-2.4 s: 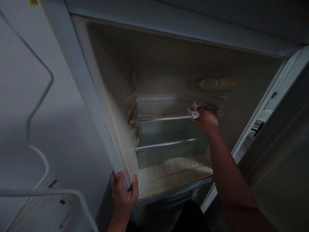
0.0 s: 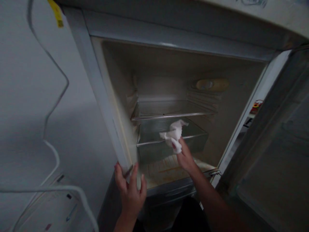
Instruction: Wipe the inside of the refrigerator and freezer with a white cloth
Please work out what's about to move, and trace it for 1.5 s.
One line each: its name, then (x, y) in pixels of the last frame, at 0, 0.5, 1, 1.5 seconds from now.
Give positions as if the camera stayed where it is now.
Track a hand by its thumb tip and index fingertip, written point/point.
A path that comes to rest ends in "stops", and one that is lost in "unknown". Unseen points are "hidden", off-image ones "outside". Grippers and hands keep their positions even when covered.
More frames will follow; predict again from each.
white cloth: (174, 135) (163, 185) (167, 208) (174, 211)
left hand: (142, 174)/(136, 165) (161, 193)/(156, 177) (162, 194)/(161, 185) (165, 197)/(163, 201)
right hand: (173, 145)/(169, 138) (165, 184)/(157, 185) (175, 190)/(170, 187) (171, 185)/(170, 189)

